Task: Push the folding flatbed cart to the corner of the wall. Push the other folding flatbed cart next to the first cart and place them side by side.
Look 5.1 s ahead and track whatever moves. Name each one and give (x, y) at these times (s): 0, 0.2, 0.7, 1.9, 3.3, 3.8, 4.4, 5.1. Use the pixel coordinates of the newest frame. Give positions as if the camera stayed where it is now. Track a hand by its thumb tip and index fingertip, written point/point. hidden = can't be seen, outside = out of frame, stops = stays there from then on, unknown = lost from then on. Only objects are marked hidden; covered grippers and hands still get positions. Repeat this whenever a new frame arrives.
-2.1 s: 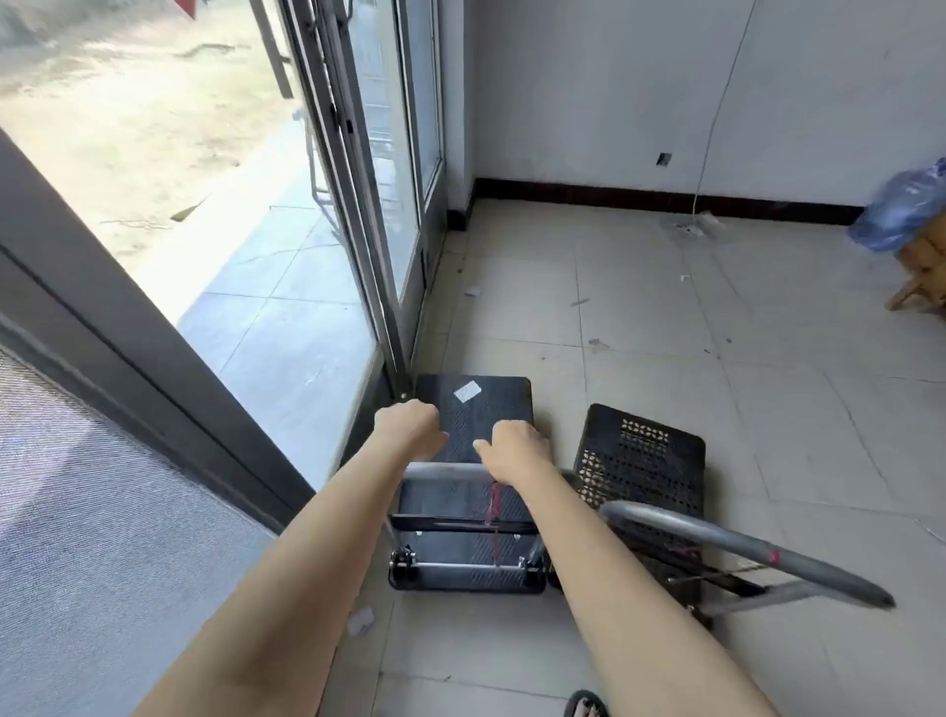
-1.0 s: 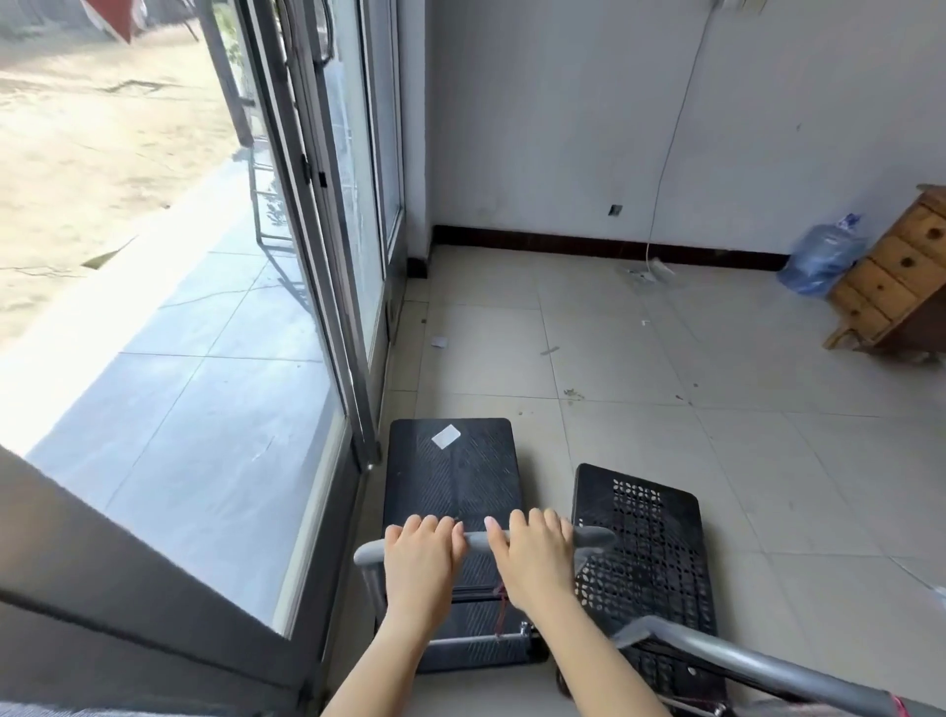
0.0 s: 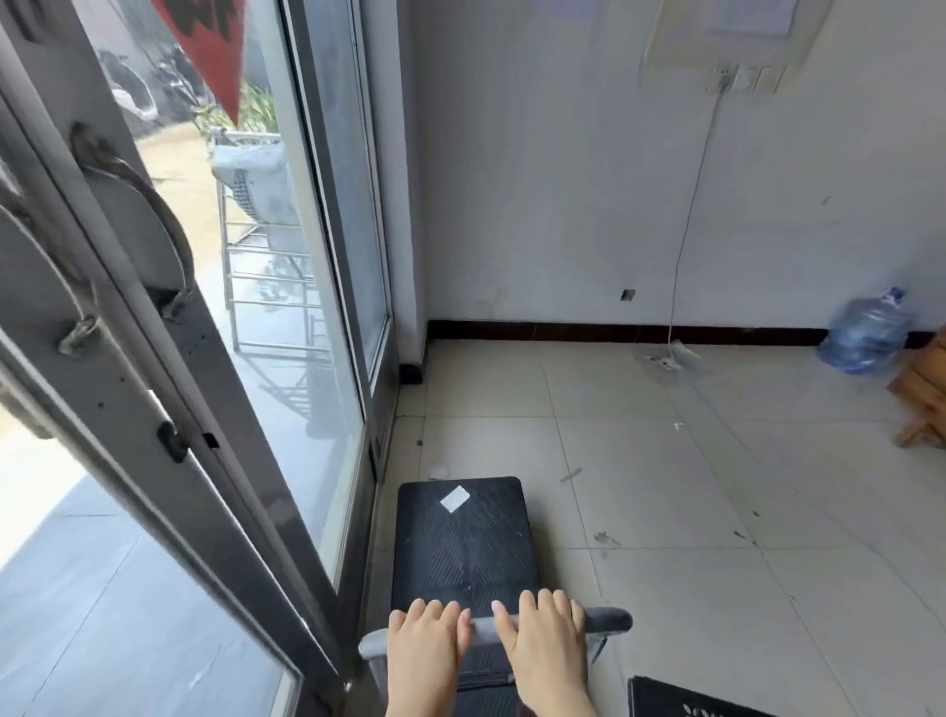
black flatbed cart with solid deck and white sticker: (466, 577) (465, 523) (482, 427) (478, 326) (487, 331) (480, 362) stops
left hand: (459, 616)/(447, 646) (458, 533)/(447, 557) (470, 397)/(462, 411) (472, 276)/(472, 270) (475, 247)/(471, 251) (474, 167)/(473, 175) (510, 112)/(494, 128) (535, 180)/(520, 195)
right hand: (500, 605)/(529, 636) (497, 507)/(517, 548) (500, 376)/(515, 406) (493, 245)/(503, 268) (494, 243)/(504, 249) (508, 170)/(519, 178) (543, 104)/(557, 108) (575, 200)/(587, 215)

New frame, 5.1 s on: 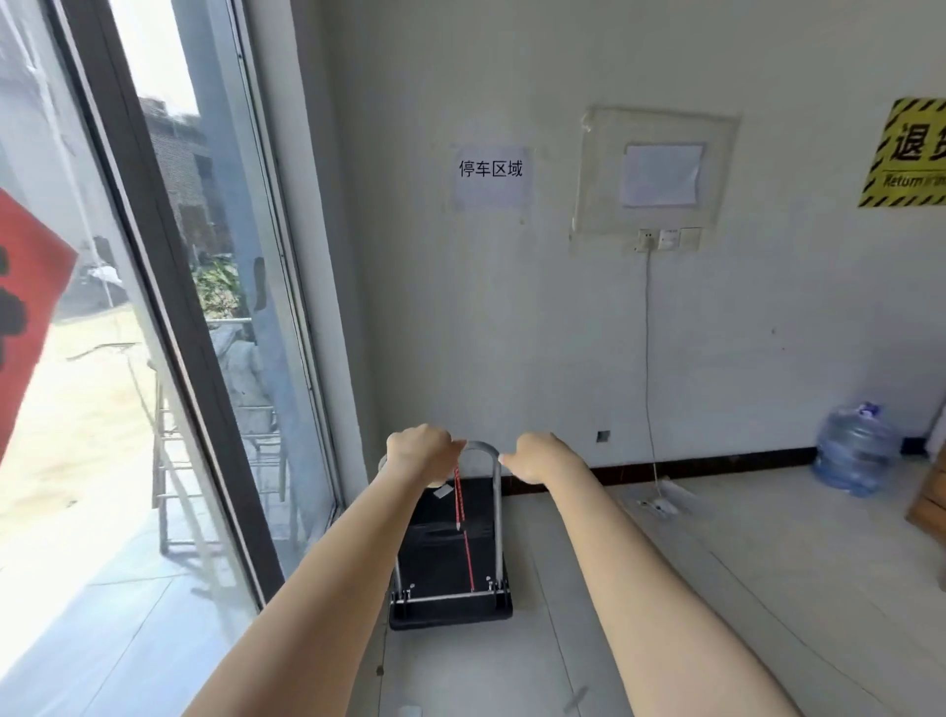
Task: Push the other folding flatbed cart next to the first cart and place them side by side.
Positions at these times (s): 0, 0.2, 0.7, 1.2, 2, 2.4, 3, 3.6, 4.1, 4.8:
left hand: (453, 436)/(440, 448) (455, 518)/(434, 531) outside outside unknown
right hand: (506, 453)/(526, 464) (503, 529)/(528, 546) outside unknown

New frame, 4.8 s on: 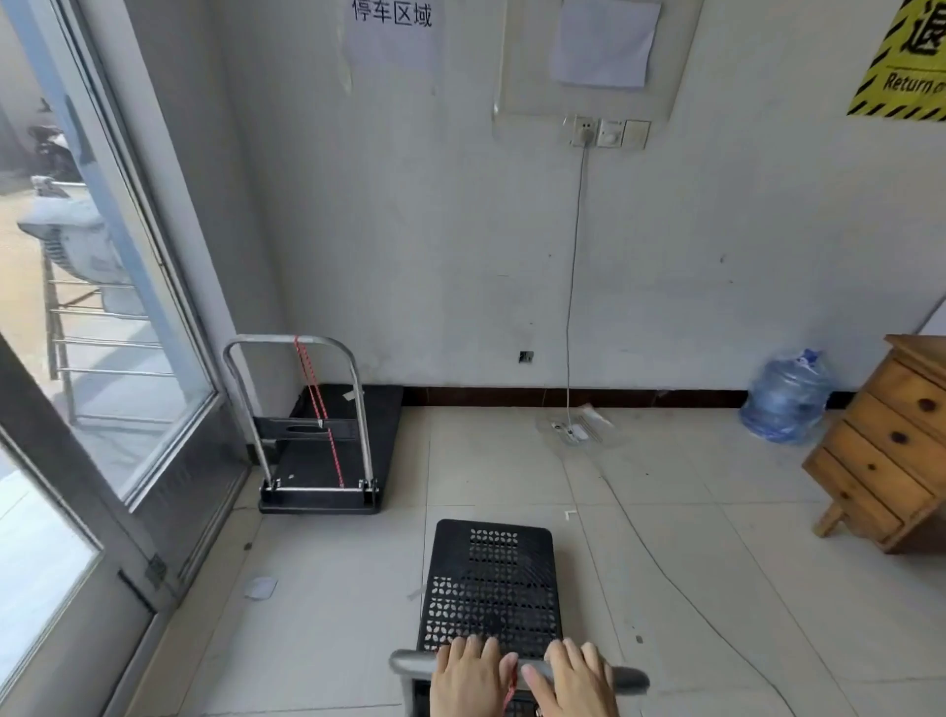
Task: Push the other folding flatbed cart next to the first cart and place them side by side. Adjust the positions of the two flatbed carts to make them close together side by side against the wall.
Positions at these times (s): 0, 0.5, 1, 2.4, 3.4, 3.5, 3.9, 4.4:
black flatbed cart with perforated deck: (492, 615) (482, 504) (486, 432) (466, 391) (439, 395) stops
left hand: (505, 625)/(489, 671) (491, 481)/(479, 498) (499, 392)/(491, 405) (491, 345)/(485, 358) (306, 302)/(301, 307) (280, 332)/(275, 327) (278, 362)/(270, 343) (298, 370)/(294, 347)
right hand: (525, 675)/(551, 685) (501, 493)/(520, 502) (507, 395)/(522, 401) (491, 332)/(502, 343) (327, 292)/(336, 301) (305, 306)/(313, 313) (306, 331)/(312, 332) (327, 335)/(331, 334)

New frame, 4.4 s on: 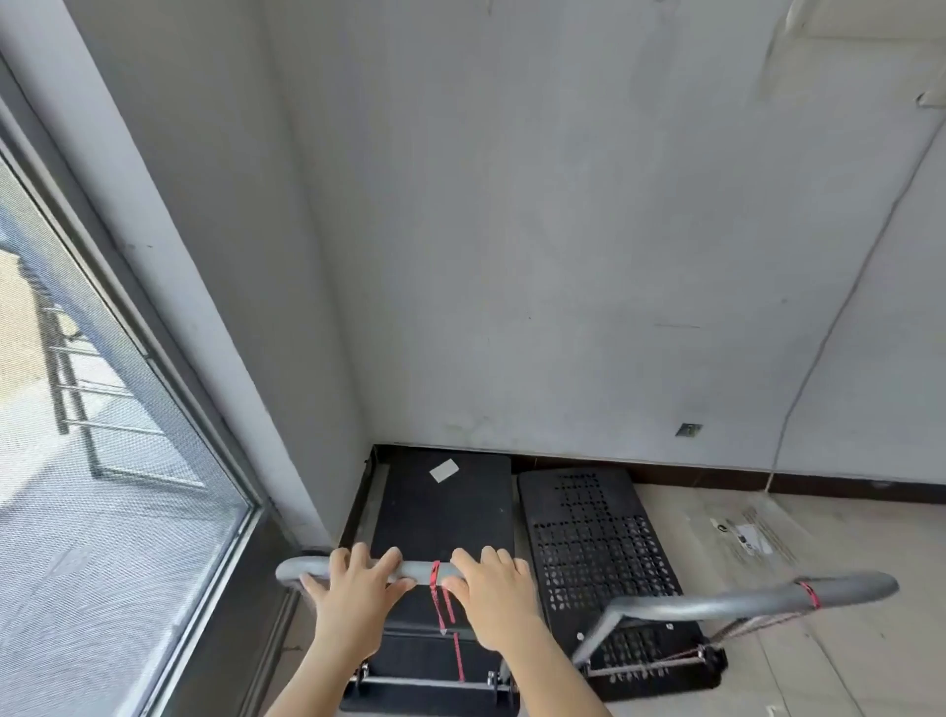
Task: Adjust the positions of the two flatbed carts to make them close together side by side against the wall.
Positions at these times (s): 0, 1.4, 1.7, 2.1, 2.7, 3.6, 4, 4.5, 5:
black flatbed cart with solid deck and white sticker: (436, 584) (455, 571) (452, 569) (447, 564) (476, 585) stops
black flatbed cart with perforated deck: (609, 574) (609, 574) (609, 574) (609, 574) (609, 574) (632, 566) (628, 575) (625, 607) (623, 623)
left hand: (395, 642)/(386, 587) (441, 543)/(419, 557) (418, 539)/(414, 561) (416, 544)/(415, 566) (490, 478)/(479, 499) (802, 611)/(788, 620) (800, 621)/(774, 622) (807, 699)/(775, 692) outside
right hand: (456, 572)/(460, 555) (462, 552)/(487, 550) (448, 545)/(468, 567) (449, 543)/(466, 569) (524, 478)/(541, 483) (831, 593)/(834, 600) (795, 596)/(818, 624) (795, 672)/(829, 713) outside

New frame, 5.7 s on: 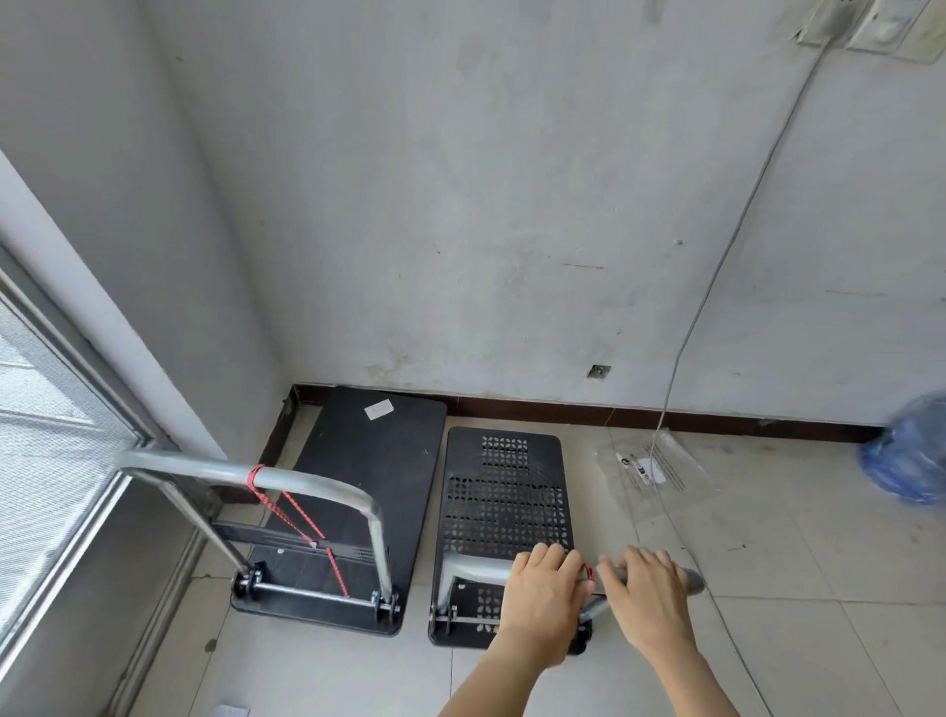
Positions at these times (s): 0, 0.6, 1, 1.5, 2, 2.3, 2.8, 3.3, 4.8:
black flatbed cart with perforated deck: (507, 526) (507, 526) (506, 520) (508, 517) (508, 517) (508, 517) (508, 517) (514, 510) (508, 497)
left hand: (588, 592)/(579, 594) (345, 494)/(354, 479) (390, 486)/(394, 473) (229, 492)/(229, 464) (224, 434)/(228, 451) (257, 431)/(264, 423) (497, 456)/(487, 441) (611, 564)/(594, 557) (598, 514)/(578, 497)
right hand: (604, 563)/(623, 587) (607, 550)/(627, 579) (603, 537)/(617, 562) (325, 446)/(341, 430) (291, 458)/(309, 470) (318, 425)/(347, 426) (548, 427)/(566, 439) (632, 558)/(639, 546) (620, 530)/(605, 508)

